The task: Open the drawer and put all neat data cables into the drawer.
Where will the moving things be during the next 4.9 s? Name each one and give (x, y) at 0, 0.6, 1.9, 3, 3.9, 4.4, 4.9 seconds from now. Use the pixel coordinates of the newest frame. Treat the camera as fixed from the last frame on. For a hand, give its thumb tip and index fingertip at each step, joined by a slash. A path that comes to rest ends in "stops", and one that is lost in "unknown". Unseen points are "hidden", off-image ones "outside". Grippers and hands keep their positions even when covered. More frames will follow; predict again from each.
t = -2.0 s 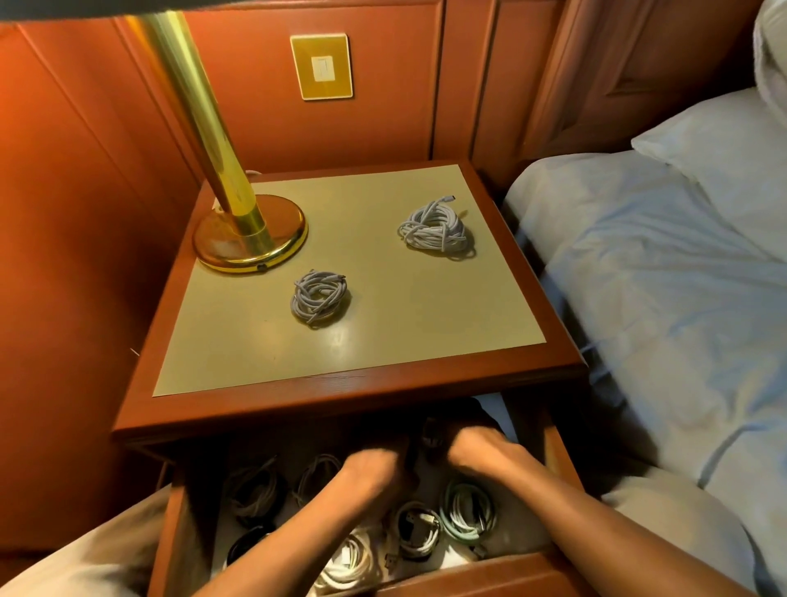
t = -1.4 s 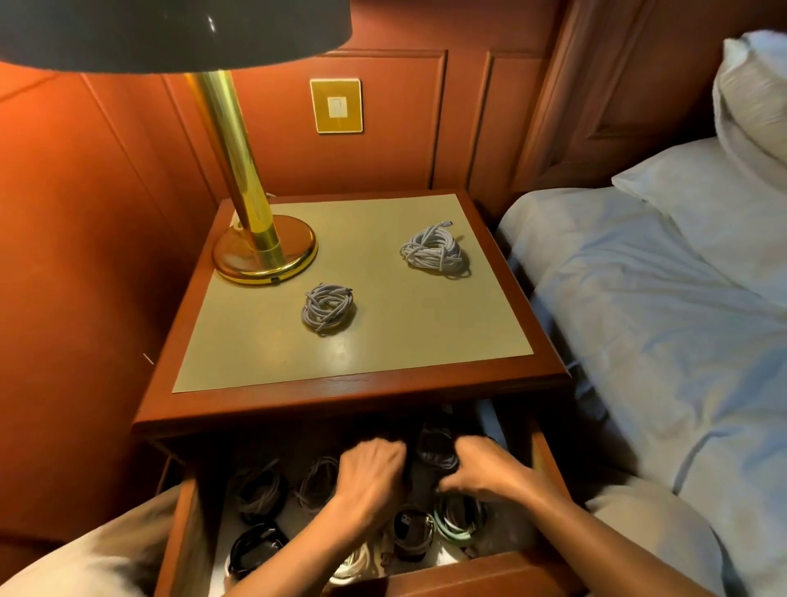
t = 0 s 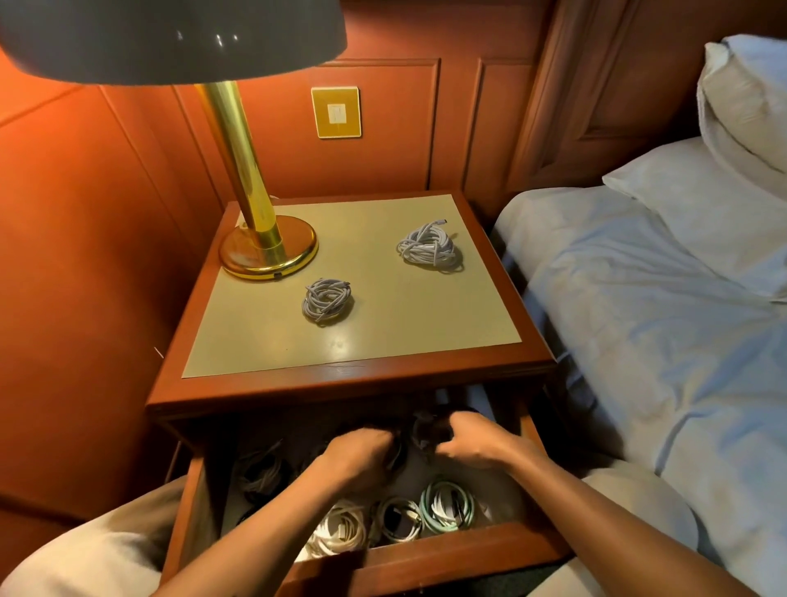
round coiled grey cable: (326, 300) (326, 300) (338, 300) (314, 412) (311, 512) (317, 467) (281, 428)
large white cable bundle: (428, 246) (428, 246) (423, 250) (452, 379) (462, 484) (470, 453) (456, 428)
small coiled white cable: (429, 432) (437, 447) stops
left hand: (393, 463)/(387, 449) (394, 468)/(394, 457) (343, 318)/(356, 288) (320, 449)/(335, 387) (336, 549)/(333, 475) (324, 493)/(331, 436) (287, 436)/(268, 441)
right hand: (433, 448)/(451, 449) (417, 447)/(409, 416) (415, 269)/(401, 241) (444, 415)/(421, 363) (455, 521)/(440, 464) (461, 478)/(452, 423) (460, 446)/(468, 438)

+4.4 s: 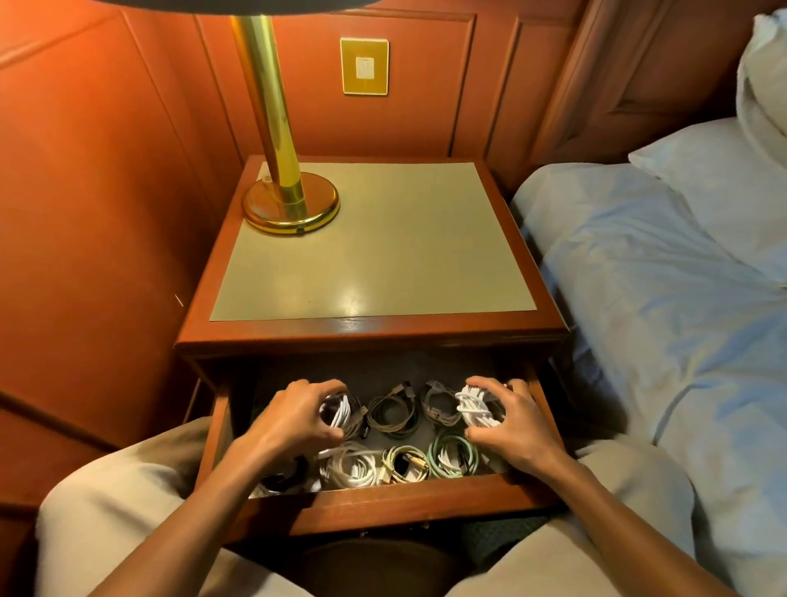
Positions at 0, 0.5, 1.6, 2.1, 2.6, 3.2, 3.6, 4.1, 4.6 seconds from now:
round coiled grey cable: (334, 411) (298, 376) (305, 384) (304, 390) (304, 386) (316, 383) (315, 381) (307, 373) (311, 373)
large white cable bundle: (480, 407) (466, 385) (461, 379) (467, 380) stops
left hand: (342, 434)/(349, 385) (305, 383)/(286, 387) (298, 409)/(310, 392) (274, 414)/(303, 396) (281, 406)/(301, 388) (292, 404)/(320, 385) (302, 408)/(317, 379) (321, 399)/(310, 386) (294, 408)/(280, 406)
right hand: (470, 428)/(464, 379) (469, 402)/(478, 395) (488, 400)/(488, 402) (498, 395)/(491, 390) (497, 386)/(496, 381) (495, 385)/(489, 380) (497, 388)/(487, 391) (495, 388)/(489, 393) (471, 393)/(477, 378)

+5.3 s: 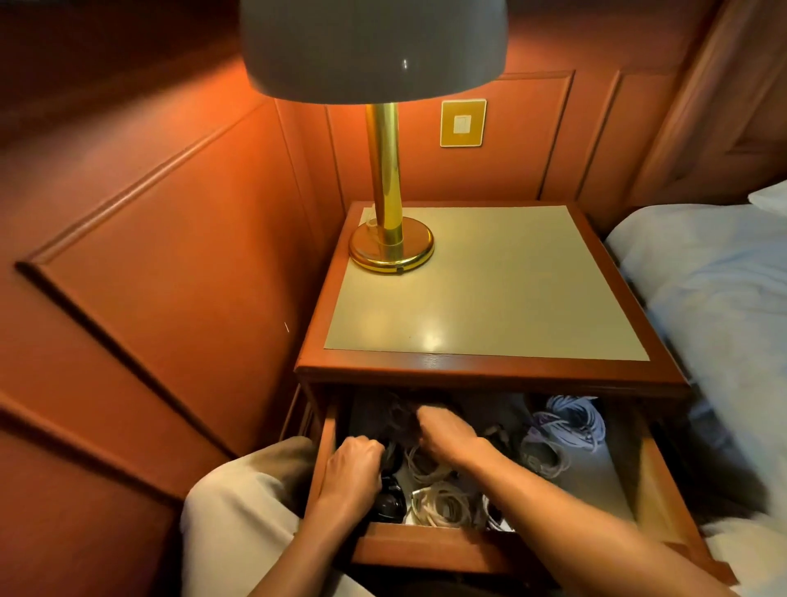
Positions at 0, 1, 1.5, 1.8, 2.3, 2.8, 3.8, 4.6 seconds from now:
wooden nightstand drawer: (492, 480) (492, 480) (492, 480) (492, 480) (492, 480) (492, 480) (484, 492) (476, 490)
left hand: (371, 453)/(375, 454) (380, 452)/(381, 443) (393, 421)/(387, 417) (407, 432)/(402, 418) (395, 418)/(401, 400) (396, 450)/(378, 448) (405, 539)/(403, 516) (395, 559)/(390, 536)
right hand: (424, 431)/(419, 423) (427, 425)/(418, 413) (488, 438)/(467, 422) (573, 465)/(556, 450) (579, 462)/(562, 449) (555, 479)/(547, 471) (551, 540)/(541, 529) (549, 566)/(528, 527)

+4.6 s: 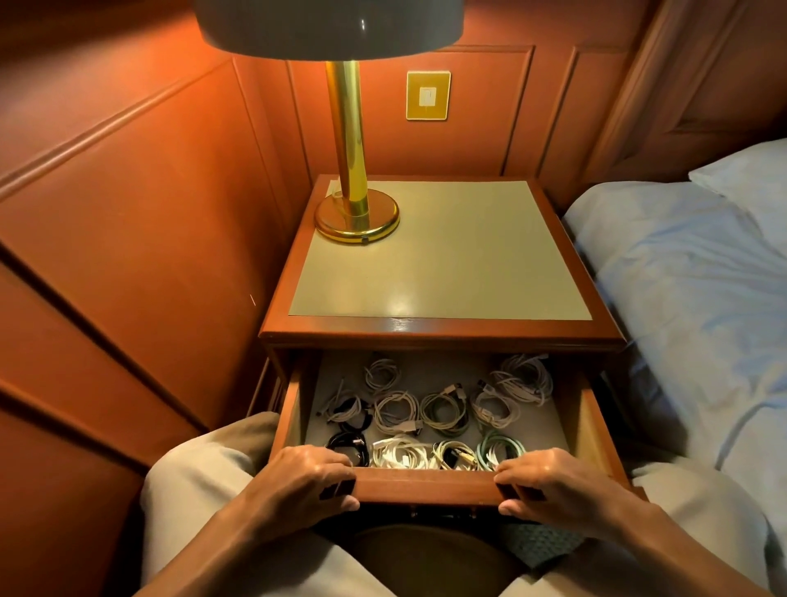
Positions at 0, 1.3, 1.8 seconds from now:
wooden nightstand drawer: (433, 436) (437, 384) (438, 390)
left hand: (358, 502)/(354, 484) (355, 394)/(345, 395) (344, 395)/(317, 414)
right hand: (497, 500)/(481, 469) (504, 403)/(509, 388) (532, 404)/(571, 413)

